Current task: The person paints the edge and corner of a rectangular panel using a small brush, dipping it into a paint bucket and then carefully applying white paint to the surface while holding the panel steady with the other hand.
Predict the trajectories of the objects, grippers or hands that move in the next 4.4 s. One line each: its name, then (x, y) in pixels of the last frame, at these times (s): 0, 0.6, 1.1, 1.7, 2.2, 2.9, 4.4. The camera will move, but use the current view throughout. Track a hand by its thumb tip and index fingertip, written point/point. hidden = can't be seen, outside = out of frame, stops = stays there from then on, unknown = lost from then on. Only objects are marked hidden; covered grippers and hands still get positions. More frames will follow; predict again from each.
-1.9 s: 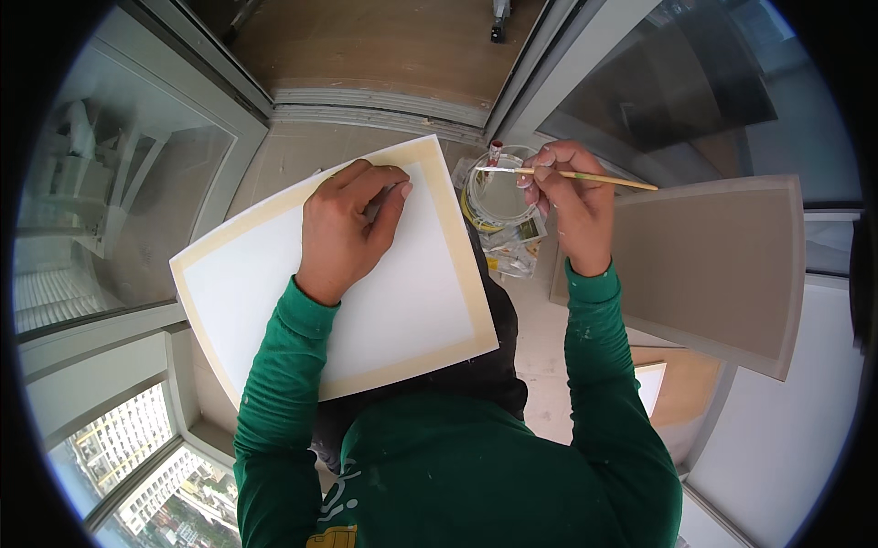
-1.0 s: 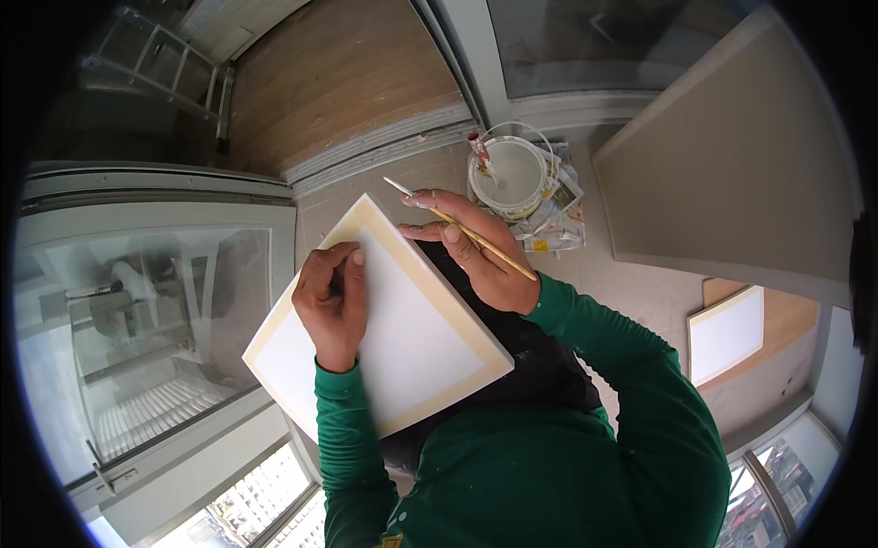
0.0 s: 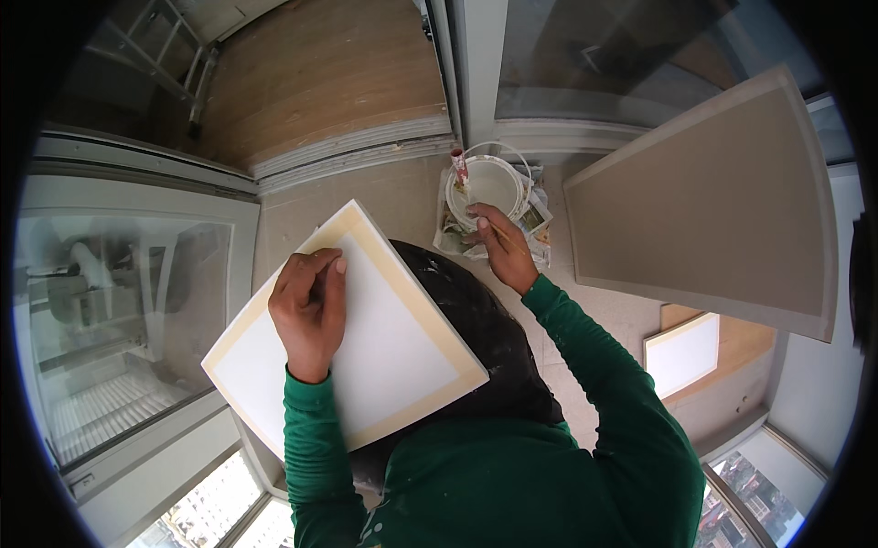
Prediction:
thin wooden paintbrush: (491, 227) (495, 188) (499, 186) (505, 184) (515, 215) (520, 205) (514, 240)
white panel with masking tape border: (343, 336) (336, 334) (331, 330) (335, 335) (336, 351) (332, 362) (337, 363)
left hand: (337, 263)/(335, 256) (342, 260)/(340, 253) (341, 260)/(339, 253) (346, 257)/(344, 250) (359, 245)/(358, 239) (358, 239)/(353, 228) (354, 266)/(350, 256)
right hand: (482, 219)/(470, 208) (485, 183)/(491, 187) (485, 183)/(491, 181) (496, 189)/(496, 187) (510, 215)/(505, 210) (514, 206)/(513, 198) (481, 254)/(477, 244)

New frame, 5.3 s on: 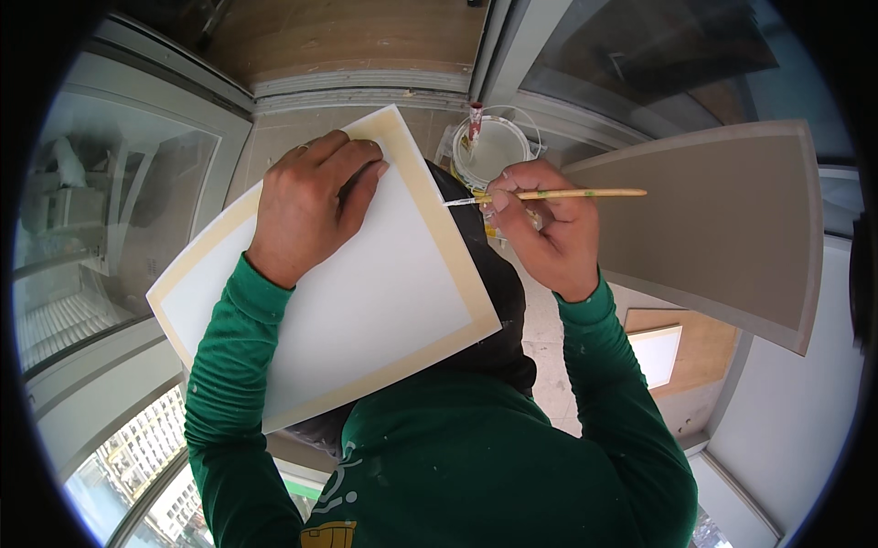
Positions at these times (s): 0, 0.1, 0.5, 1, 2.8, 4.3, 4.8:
thin wooden paintbrush: (546, 195) (549, 201) (539, 186) (539, 184) (550, 199) (535, 150) (547, 183)
right hand: (499, 203)/(494, 193) (503, 206)/(499, 196) (489, 196)/(487, 174) (493, 190)/(490, 177) (505, 210)/(502, 202) (487, 160)/(481, 150) (499, 192)/(494, 186)

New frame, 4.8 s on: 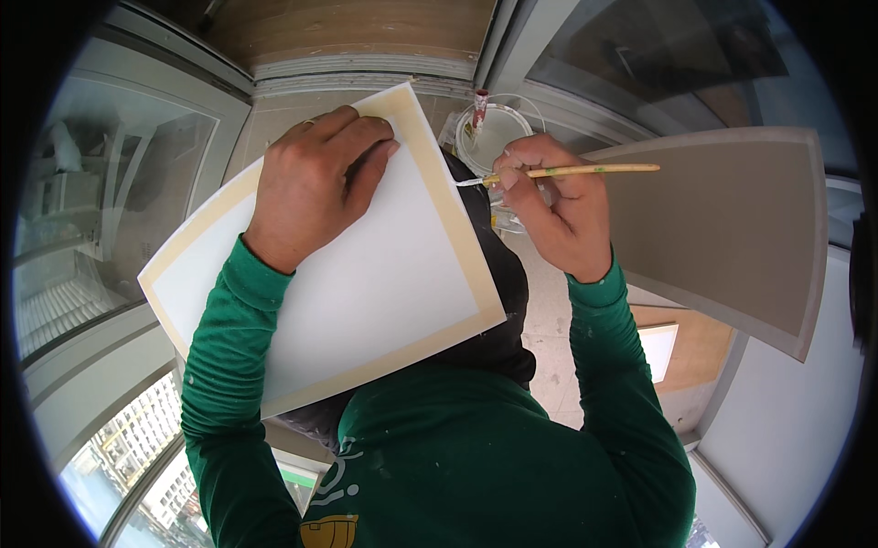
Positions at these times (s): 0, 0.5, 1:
thin wooden paintbrush: (558, 171) (566, 194) (554, 156)
right hand: (508, 179)/(504, 171) (520, 205)/(517, 196) (506, 159)/(500, 152)

